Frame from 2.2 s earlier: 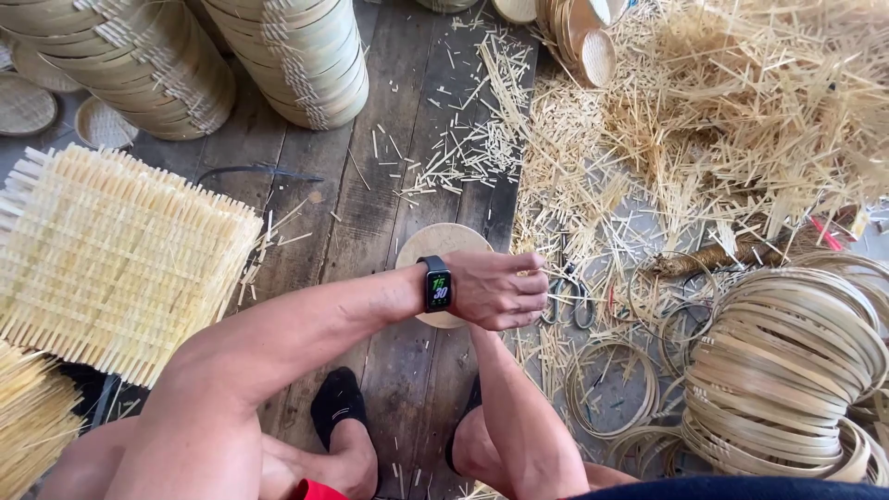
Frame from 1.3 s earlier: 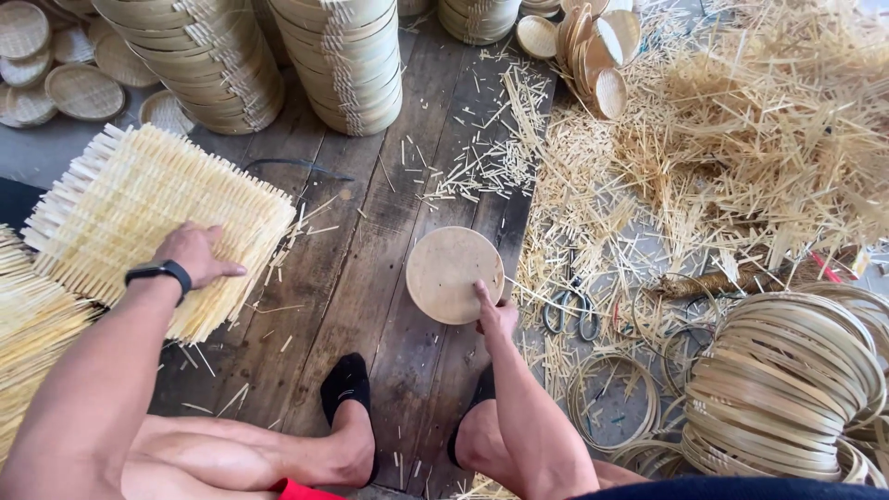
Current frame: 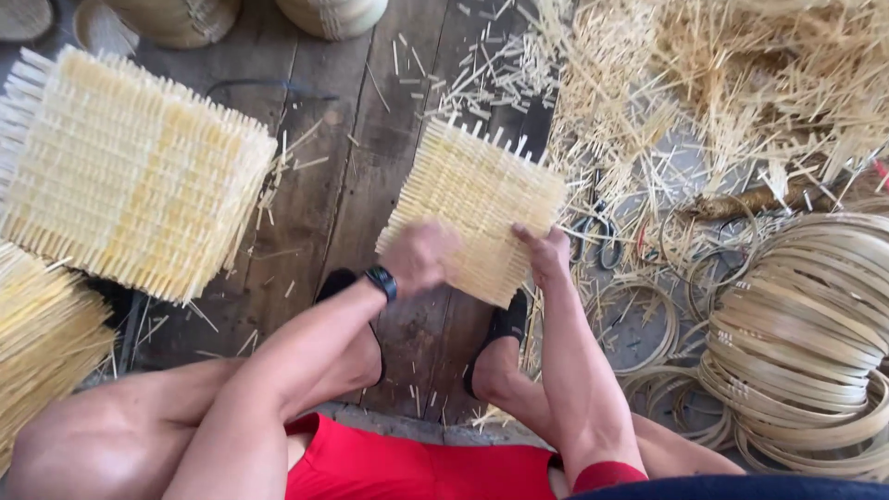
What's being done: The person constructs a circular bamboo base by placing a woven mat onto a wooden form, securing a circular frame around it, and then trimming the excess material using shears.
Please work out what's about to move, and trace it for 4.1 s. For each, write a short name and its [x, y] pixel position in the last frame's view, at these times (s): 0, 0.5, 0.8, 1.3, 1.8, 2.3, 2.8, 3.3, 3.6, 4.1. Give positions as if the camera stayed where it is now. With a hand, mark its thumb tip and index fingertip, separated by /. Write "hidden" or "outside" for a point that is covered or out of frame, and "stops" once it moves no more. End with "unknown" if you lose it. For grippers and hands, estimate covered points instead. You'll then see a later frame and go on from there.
woven bamboo mat: hidden hidden [511, 227] [462, 218] [467, 214] [454, 213] [469, 210] stops
woven bamboo mat with long protruding strips: [475, 208] [471, 200] [408, 172] [60, 188] [96, 176] stops
thin bamboo hoop: hidden hidden hidden hidden hidden [650, 314] [696, 194] [538, 284] [503, 328] [496, 185]
left hand: [451, 268]/[452, 238] [403, 190]/[397, 188] [340, 181]/[332, 177] [142, 253]/[92, 260] [416, 210]/[408, 199] [406, 212]/[397, 201] [430, 181]/[418, 143] [516, 174]/[510, 204] [483, 162]/[471, 234] [390, 132]/[411, 161]
right hand: [515, 228]/[526, 216] [526, 231]/[528, 231] [529, 239]/[531, 236] [505, 241]/[527, 221] [512, 234]/[540, 218] [623, 252]/[638, 252] [666, 216]/[667, 212] [547, 200]/[551, 187] [496, 239]/[488, 235] [618, 171]/[580, 179]

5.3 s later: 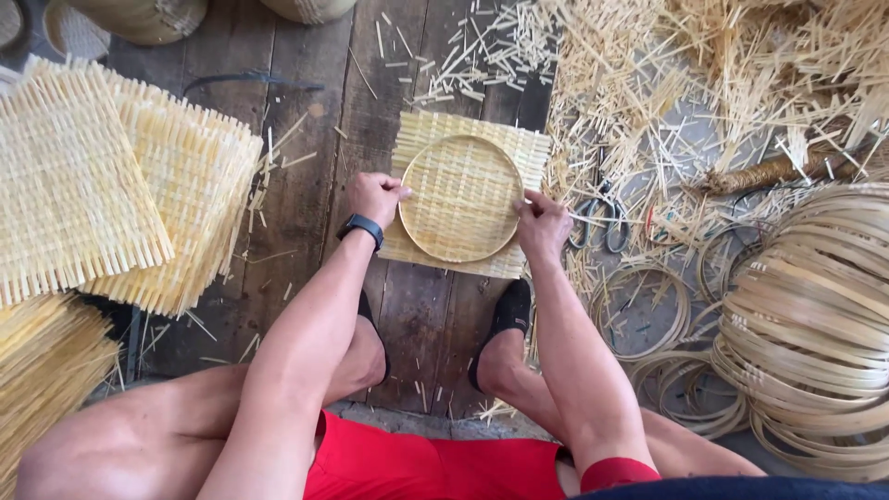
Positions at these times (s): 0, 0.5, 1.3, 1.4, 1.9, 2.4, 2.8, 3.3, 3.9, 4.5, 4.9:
round wooden form: hidden hidden hidden hidden hidden hidden hidden [435, 179] [462, 190] [453, 199] [460, 203]
woven bamboo mat: [463, 196] [463, 196] [463, 196] [463, 196] [491, 176] [475, 189] [472, 172] [473, 214] [512, 185] [429, 161] [439, 164]
thin bamboo hoop: [461, 199] [461, 197] [461, 207] [461, 203] [478, 204] [468, 213] [459, 184] [439, 186] [457, 191] [448, 201] [459, 205]
metal shears: [601, 212] [601, 212] [601, 212] [601, 212] [601, 212] [601, 212] [601, 212] [585, 199] [607, 219] [520, 226] [532, 222]
left hand: [407, 187]/[398, 179] [409, 192]/[400, 190] [408, 199]/[398, 197] [410, 203]/[399, 199] [469, 162]/[475, 159] [474, 145]/[461, 155] [474, 159]/[461, 137] [406, 247]/[418, 226] [473, 225]/[472, 158] [473, 241]/[477, 169] [484, 239]/[473, 172]
right hand: [518, 203]/[528, 191] [517, 204]/[526, 200] [517, 211]/[526, 208] [517, 218]/[526, 213] [429, 263]/[436, 216] [496, 153]/[496, 166] [611, 168]/[614, 169] [564, 237]/[591, 225] [572, 236]/[575, 242] [508, 235]/[510, 255] [531, 247]/[558, 235]

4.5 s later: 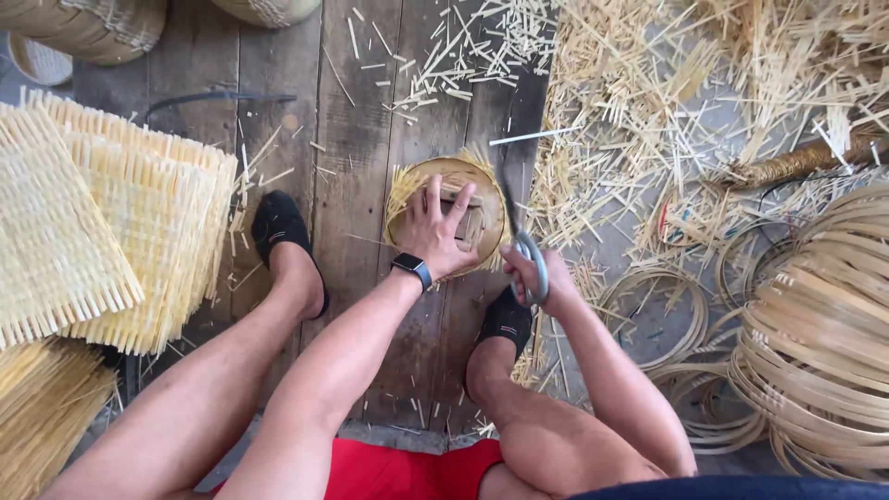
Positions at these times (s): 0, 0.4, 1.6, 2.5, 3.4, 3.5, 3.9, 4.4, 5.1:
round wooden form: [450, 214] [458, 217] [468, 224] [467, 229] [461, 221] stops
woven bamboo mat: [408, 194] [421, 196] [433, 202] [455, 186] [411, 209] [411, 207] [421, 193] [441, 178] [445, 179]
thin bamboo hoop: [444, 217] [457, 220] [465, 228] [464, 229] [456, 223] stops
metal shears: [520, 247] [538, 234] [544, 228] [540, 218] [538, 217] [545, 217] [548, 218] [537, 215] [551, 222]
left hand: [473, 256]/[473, 184] [486, 253]/[470, 185] [511, 241]/[471, 185] [487, 268]/[500, 209] [487, 247]/[456, 183] [481, 253]/[462, 184] [466, 265]/[481, 195] [498, 246]/[460, 182] [473, 264]/[486, 211]
right hand: [509, 252]/[512, 272] [538, 258]/[569, 244] [549, 243]/[582, 225] [551, 231]/[574, 218] [548, 228]/[565, 196] [555, 236]/[568, 204] [557, 235]/[569, 218] [541, 232]/[573, 212] [558, 228]/[580, 215]

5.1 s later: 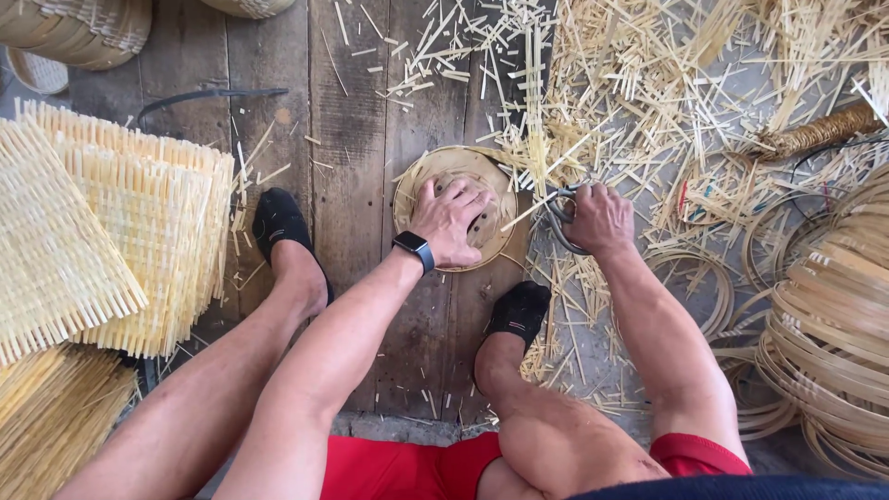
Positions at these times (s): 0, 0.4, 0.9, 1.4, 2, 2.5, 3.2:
round wooden form: [457, 208] [456, 212] [456, 229] [463, 228] [464, 232] [465, 213] [513, 242]
woven bamboo mat: [444, 164] [436, 169] [435, 265] [458, 273] [463, 280] [467, 263] [489, 211]
thin bamboo hoop: [456, 208] [456, 212] [453, 219] [465, 225] [463, 232] [465, 213] [489, 222]
metal shears: [556, 206] [550, 200] [601, 173] [616, 186] stops
left hand: [475, 251]/[488, 196] [468, 252]/[490, 227] [488, 207]/[490, 192] [481, 159]/[472, 158] [417, 211]/[413, 205] [436, 254]/[438, 243] [458, 228]/[464, 218]
right hand: [565, 211]/[587, 196] [564, 210]/[586, 199] [575, 205]/[606, 197] [515, 212]/[522, 212] [517, 249]/[521, 251] [512, 249]/[508, 249] [475, 277]/[541, 212]

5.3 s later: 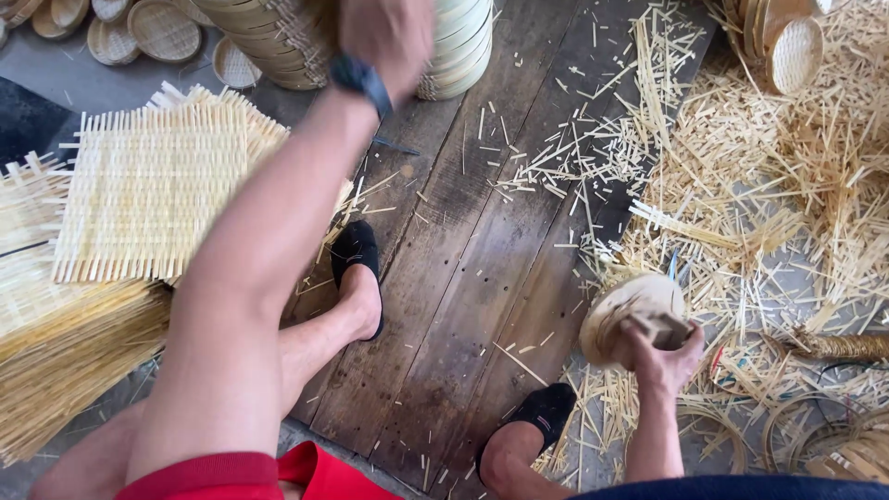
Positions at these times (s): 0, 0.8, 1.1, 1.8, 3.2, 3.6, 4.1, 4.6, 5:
round wooden form: [635, 321] [535, 276] [533, 272] [526, 269] hidden hidden hidden hidden hidden
woven bamboo mat with long protruding strips: [150, 192] [165, 188] [142, 181] [140, 157] [527, 274] [517, 273] [538, 269] stops
thin bamboo hoop: [677, 452] [677, 452] [677, 452] [677, 452] [677, 452] [693, 463] [774, 408] [693, 345] [640, 347]
left hand: [426, 21]/outside [252, 187]/[162, 168] [227, 192]/[199, 162] [225, 204]/[163, 174] [479, 258]/[470, 252] [466, 254]/[446, 227] [466, 232]/[447, 201] [613, 256]/[622, 266] [576, 256]/[584, 283]
right hand: [627, 332]/[692, 326] [579, 320]/[571, 323] [580, 322]/[570, 323] [598, 332]/[586, 333] [569, 316]/[576, 313] [683, 390]/[699, 401] [690, 429]/[693, 429] [771, 426]/[756, 412] [719, 349]/[687, 340]

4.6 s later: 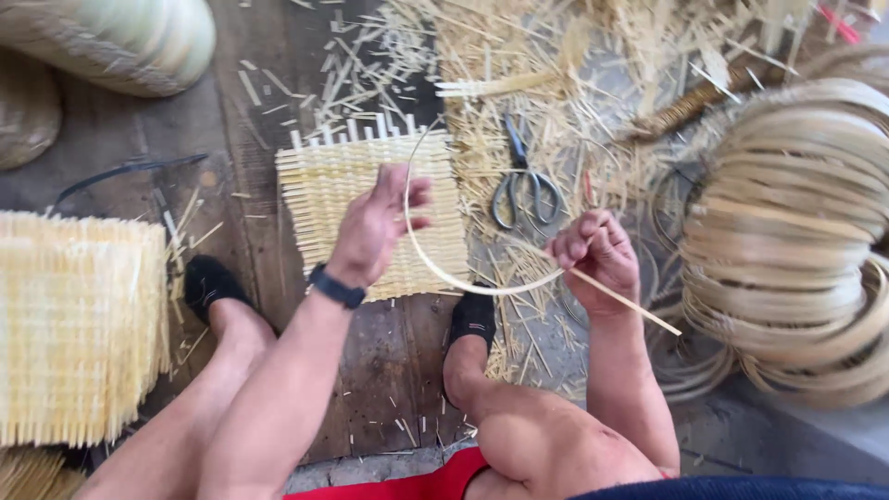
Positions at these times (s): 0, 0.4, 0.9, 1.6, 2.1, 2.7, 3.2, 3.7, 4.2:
thin bamboo hoop: [486, 215] [440, 249] [414, 291] [445, 314] [406, 294] [322, 249] [357, 226] [359, 228] [359, 238]
left hand: [387, 172]/[416, 172] [370, 189]/[400, 207] [387, 201]/[406, 234] [382, 184]/[396, 244] [311, 183]/[338, 216] [255, 202]/[271, 202] [317, 224]/[312, 222] [320, 228]/[313, 224] [320, 245]/[314, 241]
right hand: [603, 232]/[589, 228] [542, 190]/[516, 199] [462, 211]/[462, 191] [420, 237]/[406, 234] [535, 161]/[514, 195] [435, 194]/[445, 184] [441, 200]/[439, 184] [438, 199]/[443, 190] [433, 206]/[440, 197]

